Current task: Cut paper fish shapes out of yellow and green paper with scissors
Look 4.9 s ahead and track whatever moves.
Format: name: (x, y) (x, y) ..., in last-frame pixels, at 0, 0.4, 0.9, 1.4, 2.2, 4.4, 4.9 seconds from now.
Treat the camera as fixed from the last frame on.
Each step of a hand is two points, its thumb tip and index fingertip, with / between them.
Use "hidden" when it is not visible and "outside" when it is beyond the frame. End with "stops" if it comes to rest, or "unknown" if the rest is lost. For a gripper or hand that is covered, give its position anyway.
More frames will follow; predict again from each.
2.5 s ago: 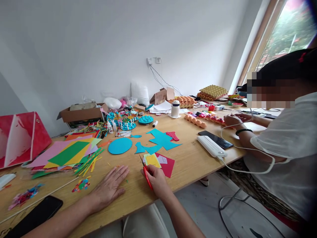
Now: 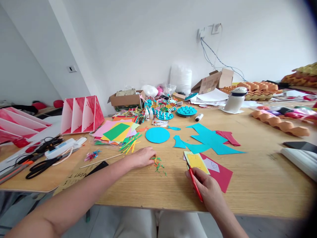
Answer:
left hand: (154, 162)/(155, 159) (156, 161)/(156, 158) (169, 176)/(163, 159) (163, 175)/(162, 155) (155, 164)/(156, 159) unknown

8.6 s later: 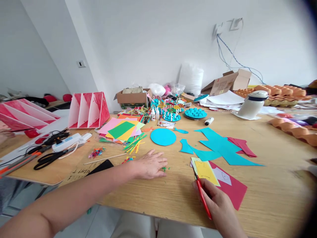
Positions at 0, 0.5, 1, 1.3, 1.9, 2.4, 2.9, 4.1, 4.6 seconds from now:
left hand: (166, 176)/(169, 166) (170, 178)/(173, 174) (170, 188)/(166, 164) (166, 180)/(164, 158) (168, 176)/(164, 153) (155, 171)/(158, 167) (145, 165)/(147, 166) (158, 181)/(163, 164) (164, 183)/(170, 167)

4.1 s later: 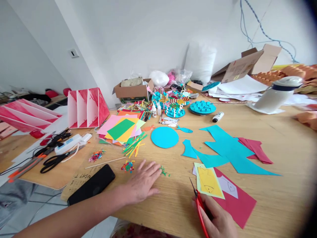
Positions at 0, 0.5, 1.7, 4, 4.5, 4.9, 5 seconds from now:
small green and yellow paper clippings: (164, 172) hidden (161, 171) (95, 149) (93, 150) (161, 173) (161, 173)
left hand: (158, 189)/(163, 170) (163, 191)/(171, 173) (160, 182)/(163, 166) (99, 149)/(99, 151) (98, 148)/(98, 146) (139, 171)/(143, 169) (152, 188)/(156, 175)

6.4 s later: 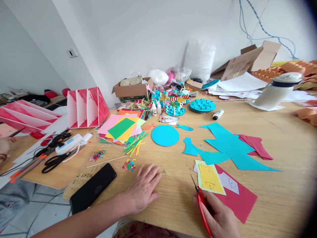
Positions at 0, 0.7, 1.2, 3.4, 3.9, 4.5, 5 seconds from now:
small green and yellow paper clippings: (164, 171) (163, 170) (162, 169) (96, 150) (97, 155) stops
left hand: (157, 195)/(164, 176) (165, 190)/(170, 174) (164, 174)/(164, 169) (99, 148)/(98, 150) (118, 152)/(127, 148) (157, 166)/(164, 166) (161, 160)/(168, 159)

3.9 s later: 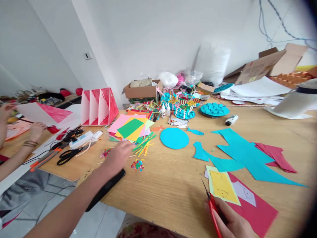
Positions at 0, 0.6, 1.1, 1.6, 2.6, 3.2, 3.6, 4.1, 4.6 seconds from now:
red-handled scissors: hidden (212, 207) (212, 207) (211, 207) (211, 207) (212, 208) (222, 211) (219, 210) (217, 210)
left hand: (128, 151)/(136, 148) (166, 169)/(172, 169) (170, 162)/(177, 162) (165, 174)/(172, 171) (167, 171)/(174, 168) (168, 178)/(177, 175) (180, 179)/(189, 177) (192, 180)/(202, 175) (185, 176)/(193, 173)

